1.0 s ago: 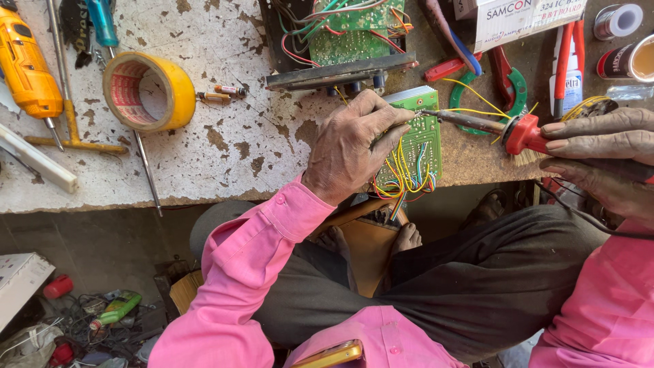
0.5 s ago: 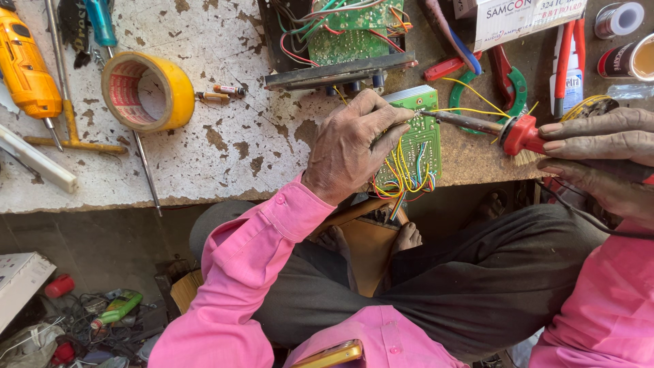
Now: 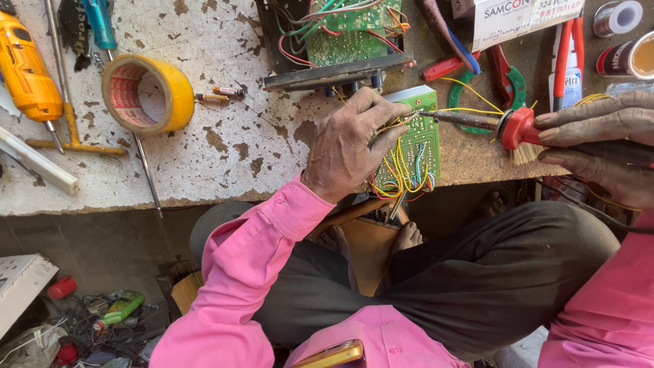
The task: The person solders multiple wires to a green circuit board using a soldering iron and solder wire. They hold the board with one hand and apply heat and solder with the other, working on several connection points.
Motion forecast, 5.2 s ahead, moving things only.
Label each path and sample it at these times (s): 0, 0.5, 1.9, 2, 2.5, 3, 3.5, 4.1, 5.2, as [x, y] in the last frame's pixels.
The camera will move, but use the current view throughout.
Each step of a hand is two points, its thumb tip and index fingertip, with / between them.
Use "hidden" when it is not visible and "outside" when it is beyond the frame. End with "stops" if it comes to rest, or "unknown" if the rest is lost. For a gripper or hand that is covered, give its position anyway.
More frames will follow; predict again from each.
red and black soldering iron: [519, 128] [513, 131] [500, 172] [500, 172] [523, 160] [510, 160] [508, 158] [514, 147] [518, 163]
left hand: [404, 130]/[408, 109] [403, 128]/[404, 108] [405, 135]/[401, 94] [405, 134]/[402, 96] [400, 119]/[405, 104] [404, 123]/[408, 109] [407, 123]/[409, 111] [403, 124]/[406, 109] [408, 137]/[405, 91]
right hand: [564, 158]/[554, 134] [550, 165]/[535, 141] [509, 193]/[515, 186] [508, 192]/[516, 186] [536, 185]/[554, 179] [523, 190]/[528, 187] [523, 187]/[527, 184] [540, 179]/[537, 163] [544, 193]/[547, 181]

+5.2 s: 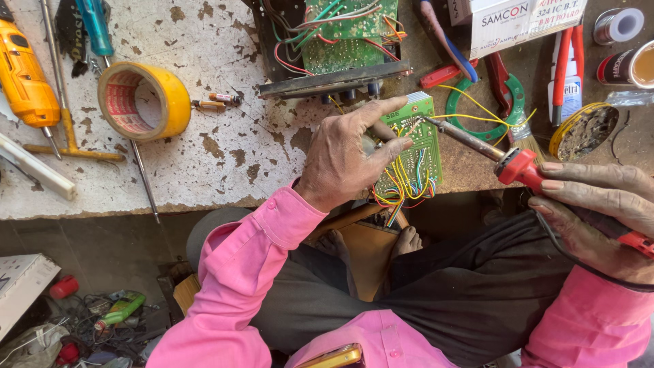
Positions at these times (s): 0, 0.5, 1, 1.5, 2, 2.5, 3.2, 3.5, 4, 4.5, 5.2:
red and black soldering iron: [519, 168] [511, 167] [504, 172] [509, 162] [476, 146] [521, 133] [522, 142] [516, 143] [515, 138] [490, 143] outside
short piece of solder wire: [411, 125] [410, 126] [408, 126] [410, 124] hidden hidden hidden hidden hidden hidden [340, 94]
left hand: [406, 143]/[404, 97] [406, 139]/[407, 98] [403, 139]/[406, 101] [405, 133]/[408, 98] [390, 128]/[393, 95] [381, 119]/[381, 108] [407, 125]/[408, 114] [408, 127]/[410, 115] [405, 128]/[408, 111] [376, 129]/[382, 111] [327, 108]/[327, 86]
right hand: [545, 199]/[548, 186] [533, 193]/[539, 185] [518, 200]/[532, 182] [522, 186]/[546, 171] [483, 168]/[508, 146] [546, 155]/[563, 142] [551, 162]/[591, 160] [544, 158]/[581, 157] [549, 150]/[574, 148] [505, 171]/[522, 159] outside

